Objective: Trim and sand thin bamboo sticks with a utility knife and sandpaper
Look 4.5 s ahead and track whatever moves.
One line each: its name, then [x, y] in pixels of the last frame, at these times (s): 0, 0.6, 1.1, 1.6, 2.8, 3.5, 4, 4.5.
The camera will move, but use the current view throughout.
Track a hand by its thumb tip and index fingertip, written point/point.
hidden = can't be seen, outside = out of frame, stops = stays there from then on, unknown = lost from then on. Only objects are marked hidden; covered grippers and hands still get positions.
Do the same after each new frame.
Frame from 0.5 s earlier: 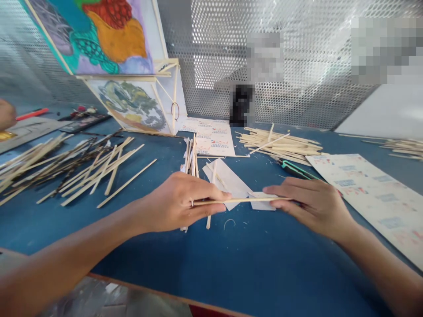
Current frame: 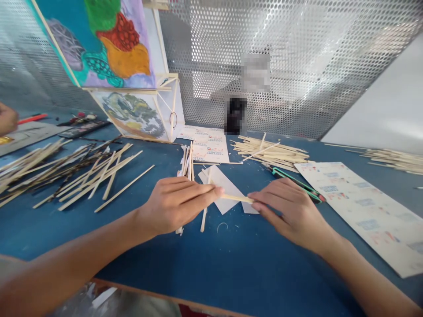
thin bamboo stick: [217, 195] [139, 157] [114, 182] stops
thin bamboo stick: [206, 201] [206, 201] [206, 201] [206, 201] [206, 201] [230, 164] [246, 196] [238, 184]
small folded sandpaper piece: [251, 205] [251, 205] [251, 205] [249, 205] [248, 206] [261, 183] [276, 173] [277, 180]
left hand: [211, 197]/[222, 193] [122, 167]/[131, 156] [165, 199]/[159, 201] [197, 184]/[200, 187] unknown
right hand: [256, 202]/[250, 199] [268, 188]/[264, 194] [259, 199]/[254, 201] [256, 203]/[250, 205] [255, 203]/[250, 205] [263, 186]/[275, 199] [286, 170]/[281, 168] [292, 178]/[275, 170]

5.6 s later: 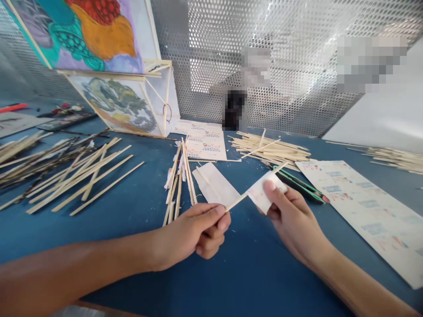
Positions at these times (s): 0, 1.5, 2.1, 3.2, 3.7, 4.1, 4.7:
thin bamboo stick: [248, 193] [254, 193] [261, 199] [253, 195] [252, 191] [252, 193] [248, 193]
small folded sandpaper piece: [266, 192] [252, 208] [258, 214] [273, 187] [276, 177] [256, 203] [274, 180]
left hand: [230, 208]/[219, 233] [233, 211]/[225, 240] [235, 215]/[224, 247] [235, 213]/[224, 243] [233, 212]/[224, 241] [233, 211]/[224, 240] [234, 214]/[228, 237]
right hand: [259, 190]/[263, 212] [260, 187]/[266, 206] [267, 189]/[270, 212] [265, 191]/[275, 216] [267, 185]/[273, 206] [256, 193]/[264, 215] [264, 185]/[270, 208]

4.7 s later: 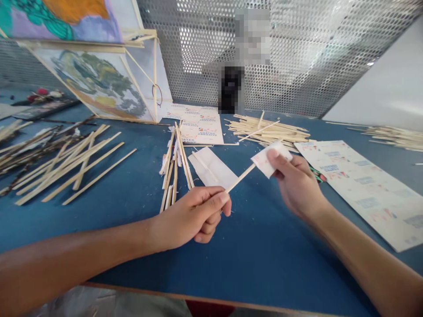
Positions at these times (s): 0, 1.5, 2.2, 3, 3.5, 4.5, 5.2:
thin bamboo stick: [245, 174] [248, 191] [237, 181] [236, 177] [234, 187] [238, 186] [233, 187]
small folded sandpaper piece: [271, 158] [240, 190] [242, 195] [259, 163] [244, 187] [247, 188] [251, 181]
left hand: [229, 195]/[224, 217] [235, 205]/[229, 227] [228, 198]/[223, 220] [227, 195]/[217, 221] [230, 193]/[219, 220] [233, 198]/[219, 228] [230, 196]/[218, 226]
right hand: [261, 164]/[266, 187] [242, 185]/[249, 208] [242, 187]/[257, 214] [253, 169]/[262, 200] [251, 169]/[263, 200] [249, 176]/[268, 203] [251, 170]/[265, 199]

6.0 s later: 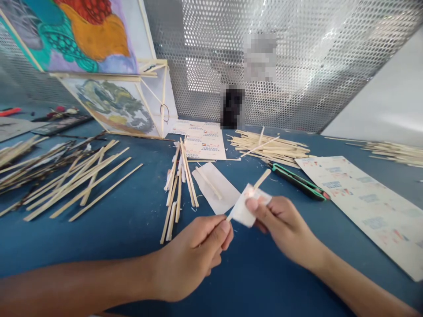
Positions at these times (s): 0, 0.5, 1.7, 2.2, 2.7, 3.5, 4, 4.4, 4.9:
thin bamboo stick: [238, 206] [238, 207] [238, 204] [240, 201] [241, 203] [253, 218] [247, 212] [249, 211] [251, 211]
small folded sandpaper piece: [250, 205] [249, 208] [263, 190] [270, 181] [269, 183] [272, 174] [244, 185] stops
left hand: [235, 216]/[224, 246] [242, 208]/[227, 232] [234, 216]/[222, 244] [233, 216]/[222, 245] [234, 217]/[223, 246] [243, 233]/[234, 266] [239, 226]/[233, 254] [238, 229]/[234, 253] [233, 224]/[234, 249]
right hand: [254, 191]/[269, 223] [252, 192]/[263, 223] [255, 193]/[264, 225] [258, 188]/[262, 220] [259, 189]/[264, 223] [278, 167]/[288, 195] [269, 209]/[263, 212] [263, 205]/[263, 213] [262, 208]/[272, 221]

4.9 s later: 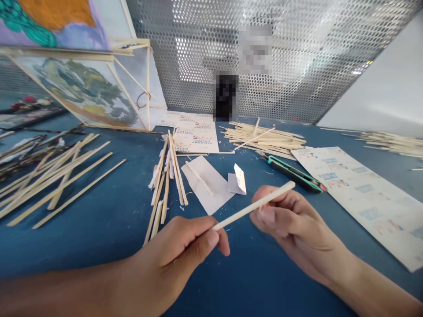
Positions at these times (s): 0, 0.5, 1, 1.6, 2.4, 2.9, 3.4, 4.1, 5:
thin bamboo stick: [243, 212] [222, 185] [222, 187] [231, 199] [264, 218] [262, 218] [267, 218] [244, 193] [280, 183]
left hand: [222, 228]/[223, 256] [211, 206]/[220, 239] [211, 213]/[220, 240] [218, 220]/[226, 254] [206, 242]/[214, 238] [207, 265]/[219, 239] [214, 251]/[225, 238] [207, 220]/[218, 220] unknown
right hand: [256, 209]/[267, 224] outside [288, 186]/outside [288, 199]/outside [295, 187]/[273, 212] [234, 239]/[231, 254] [239, 241]/[242, 258] [281, 174]/[275, 187] [309, 161]/[310, 175]

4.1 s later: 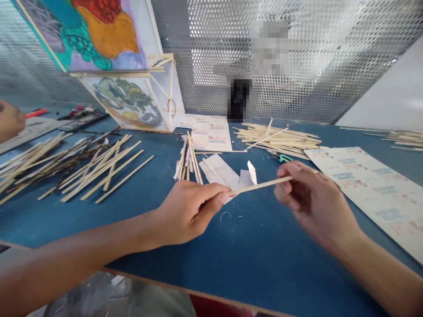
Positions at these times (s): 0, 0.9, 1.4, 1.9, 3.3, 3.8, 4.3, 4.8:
thin bamboo stick: [254, 187] [288, 175] [281, 167] [280, 171] [104, 167] stops
small folded sandpaper piece: [249, 175] [249, 175] [249, 175] [249, 175] [249, 175] [249, 178] [262, 168] [291, 166]
short bamboo stick: [214, 172] [214, 172] [214, 172] [214, 172] [214, 172] [214, 186] [229, 169] [250, 183]
right hand: [286, 166]/[281, 176] [314, 156]/[313, 167] [297, 163]/[289, 172] [284, 171]/[280, 178] [255, 192]/[249, 192] [248, 189]/[246, 174] [278, 173]/[268, 166] [307, 169]/[305, 160]

